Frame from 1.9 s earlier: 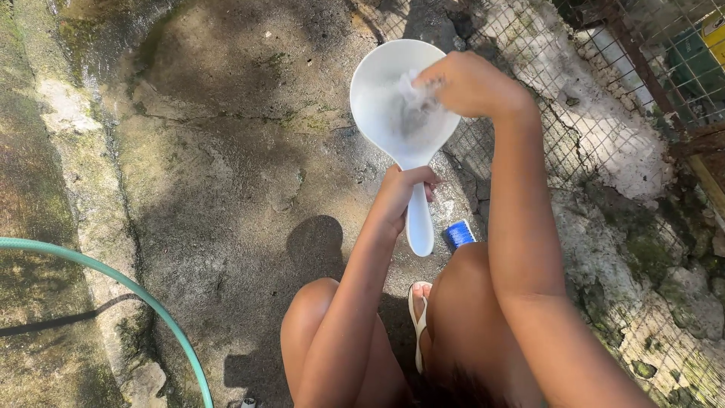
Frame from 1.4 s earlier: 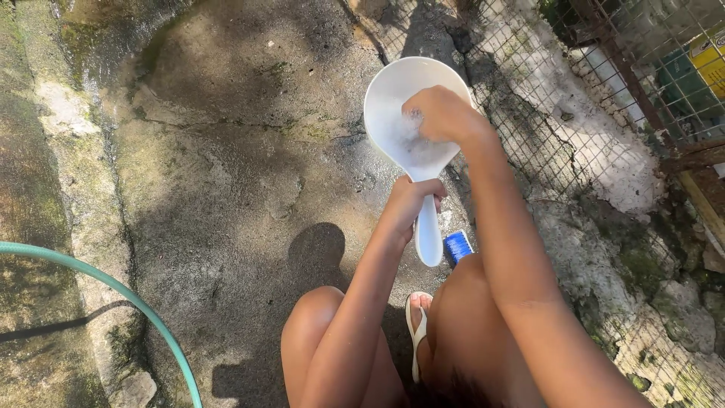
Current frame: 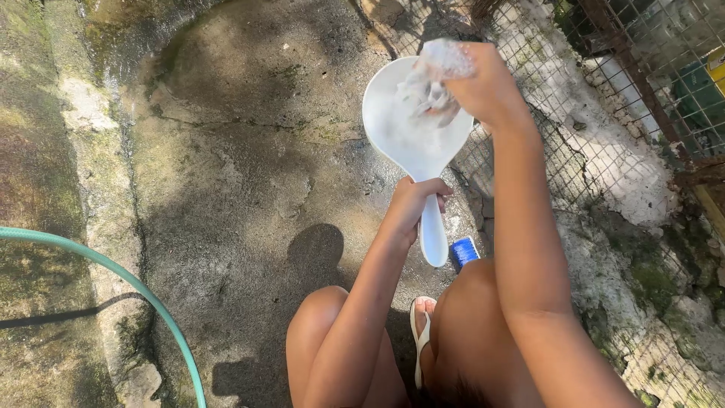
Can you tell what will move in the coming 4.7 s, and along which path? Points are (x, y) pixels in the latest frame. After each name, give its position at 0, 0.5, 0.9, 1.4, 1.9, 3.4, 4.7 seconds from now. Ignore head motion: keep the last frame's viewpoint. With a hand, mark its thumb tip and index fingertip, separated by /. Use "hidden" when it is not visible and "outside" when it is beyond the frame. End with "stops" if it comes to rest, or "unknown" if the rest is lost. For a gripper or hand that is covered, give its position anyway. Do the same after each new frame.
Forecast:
white plastic water dipper: (417, 134) (414, 136) (416, 137) (422, 146) (423, 139) (417, 137) (373, 103)
bunch of white shoelaces: (435, 79) (437, 89) (432, 84) (412, 124) (436, 88) (444, 71) (455, 66)
left hand: (446, 190)/(445, 187) (445, 190)/(443, 189) (445, 191)/(444, 189) (450, 195)/(448, 191) (446, 195)/(444, 190) (444, 193)/(441, 187) (358, 173)/(354, 160)
right hand: (431, 87)/(418, 72) (425, 90)/(422, 71) (450, 69)/(435, 40) (416, 146)/(398, 105) (444, 102)/(439, 78) (445, 86)/(446, 61) (464, 46)/(469, 39)

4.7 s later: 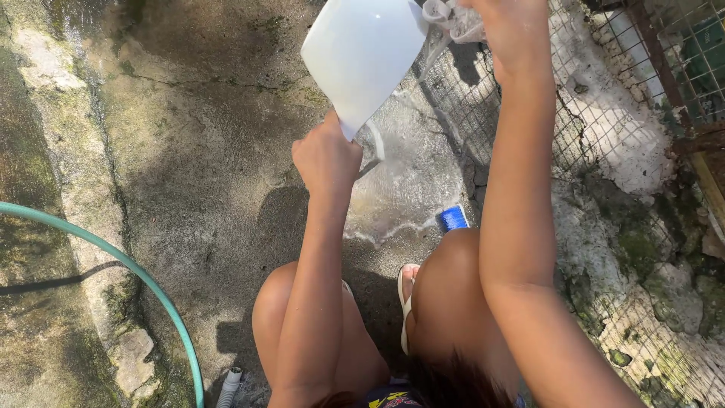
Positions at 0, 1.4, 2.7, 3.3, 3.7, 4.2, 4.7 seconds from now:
white plastic water dipper: (360, 62) (140, 168) (126, 185) (260, 126) (346, 28) (351, 50) (361, 33)
bunch of white shoelaces: (454, 20) (131, 173) (126, 185) (253, 120) (355, 30) (352, 64) (359, 51)
green garden hose: (127, 262) (127, 262) (127, 262) outside (286, 54) (371, 77) (372, 81)
left hand: (344, 143)/(340, 128) (218, 203)/(232, 209) outside outside (248, 71)/(275, 113) (363, 83)/(366, 120) (372, 86)/(371, 123)
right hand: outside (184, 84)/(181, 60) (148, 148)/(143, 140) (296, 100)/(294, 81) (394, 54)/(406, 26) (406, 54)/(404, 40) (408, 58)/(410, 42)

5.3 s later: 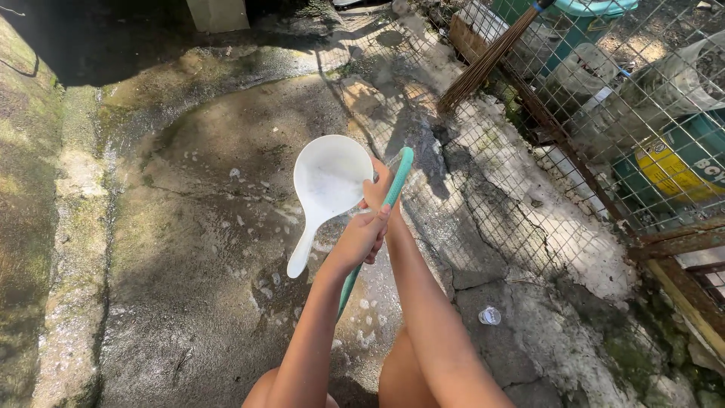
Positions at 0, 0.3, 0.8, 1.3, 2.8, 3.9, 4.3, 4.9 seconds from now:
white plastic water dipper: (330, 189) (345, 173) (376, 161) (365, 173) (386, 160) (363, 180) (397, 187) (373, 173)
bunch of white shoelaces: (358, 168) (365, 167) (377, 166) (363, 176) hidden hidden (382, 198) (423, 181)
green garden hose: (386, 206) (376, 226) (380, 224) (372, 222) (332, 213) (350, 231) (368, 236) (360, 227)
left hand: (383, 204)/(374, 233) (382, 210)/(365, 242) (384, 216)/(369, 247) (377, 217)/(364, 246) (349, 210)/(337, 229) (370, 226)/(359, 249) (387, 241)/(375, 259) (374, 227)/(357, 239)
right hand: (369, 182)/(371, 159) (381, 178)/(386, 158) (409, 177)/(413, 160) (405, 176)/(407, 162) (420, 176)/(422, 157) (370, 192)/(377, 158) (381, 205)/(377, 187) (431, 165)/(427, 162)

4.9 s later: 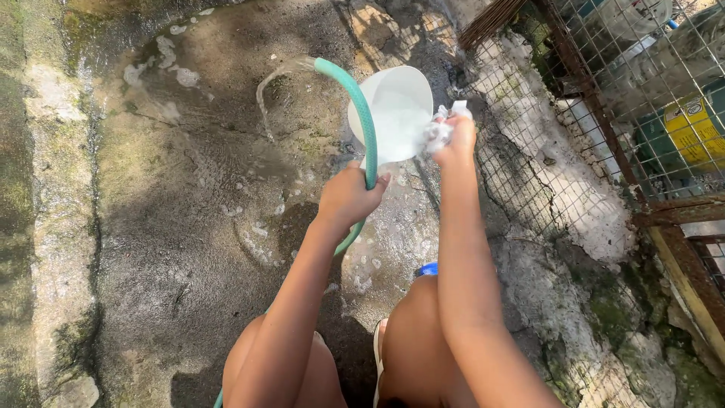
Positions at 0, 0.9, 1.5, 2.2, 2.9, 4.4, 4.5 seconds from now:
white plastic water dipper: (393, 116) (397, 99) (383, 101) (385, 118) (387, 126) (377, 107) (396, 91)
bunch of white shoelaces: (442, 129) (428, 115) (434, 108) (382, 129) (385, 141) (377, 118) (386, 115)
green garden hose: (370, 176) (394, 181) (371, 178) (347, 181) (342, 176) (406, 194) (406, 194)
left hand: (390, 177)/(369, 190) (378, 198)/(369, 194) (375, 187)/(367, 192) (371, 179)/(357, 197) (364, 172)/(350, 193) (400, 163)/(393, 214) (401, 164)/(393, 214)
right hand: (454, 111)/(450, 107) (420, 115)/(410, 115) (433, 98)/(426, 103) (405, 111)/(399, 98) (415, 133)/(408, 127) (404, 114)/(407, 102) (412, 110)/(411, 101)

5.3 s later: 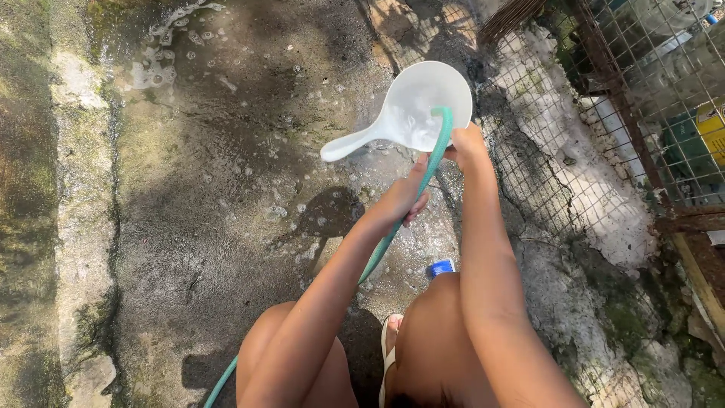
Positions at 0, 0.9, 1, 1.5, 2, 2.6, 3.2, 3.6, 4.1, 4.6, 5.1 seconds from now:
white plastic water dipper: (420, 110) (432, 126) (431, 126) (419, 126) (422, 120) (422, 131) (413, 124) (406, 116) (396, 108) (426, 104) (448, 106)
bunch of white shoelaces: (417, 125) (426, 143) (426, 143) (429, 111) (402, 141) (414, 129) (394, 138) (431, 128) (482, 131) (471, 116) (455, 117)
green garden hose: (419, 190) (381, 174) (378, 174) (379, 174) (380, 178) (386, 180) (383, 182) (384, 178) (385, 179) (407, 197) (404, 198)
left hand: (422, 158)/(409, 210) (396, 189)/(393, 197) (399, 189)/(391, 203) (396, 186)/(388, 202) (396, 188)/(391, 204) (397, 193)/(393, 206) (395, 192)/(391, 206) (392, 186)/(383, 194) (392, 183)/(375, 188) (405, 207)/(389, 205) (400, 206)/(389, 207)
right hand: (446, 121)/(441, 117) (462, 139)/(457, 126) (457, 136)/(455, 127) (406, 153)/(403, 119) (400, 158)/(399, 135) (408, 144)/(408, 125) (385, 147)/(388, 119) (440, 96)/(438, 107) (493, 104)/(491, 103) (452, 114)/(450, 115) (466, 103)/(464, 99)

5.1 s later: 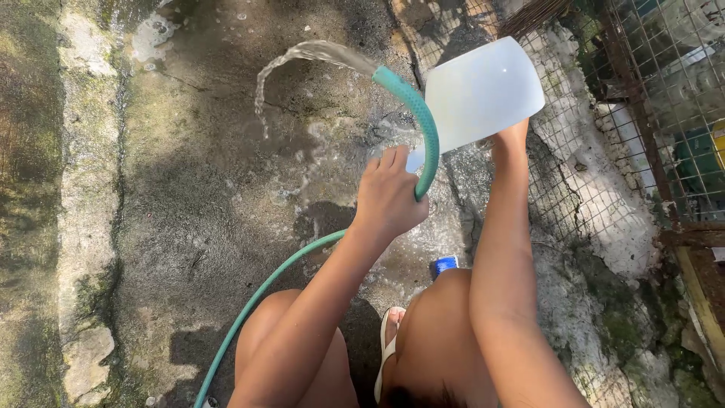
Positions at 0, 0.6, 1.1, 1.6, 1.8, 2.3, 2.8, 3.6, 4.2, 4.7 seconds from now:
white plastic water dipper: (478, 96) (404, 86) (393, 90) (423, 79) (422, 79) (412, 92) (416, 79) (414, 84) (414, 79) (412, 92)
bunch of white shoelaces: (478, 108) (458, 108) (466, 106) (474, 103) hidden hidden hidden hidden (471, 110) (468, 112)
green garden hose: (421, 189) (439, 182) (443, 191) (448, 195) (449, 195) (440, 191) (441, 190) (442, 189) (442, 190) (422, 177)
left hand: (416, 198)/(405, 197) (426, 152)/(432, 200) (441, 155)/(430, 209) (445, 158)/(432, 210) (448, 158)/(432, 210) (441, 150)/(423, 203) (442, 154)/(425, 207) (443, 152)/(425, 205) (442, 154)/(423, 206) (449, 177)/(428, 196)
right hand: (492, 94)/(490, 90) (453, 108)/(458, 116) (438, 107)/(443, 108) (463, 91)/(462, 95) (466, 94)/(469, 84) (455, 110)/(459, 123) (453, 110)/(459, 120) (454, 113)/(460, 119) (455, 108)/(460, 124) (461, 114)/(462, 117)

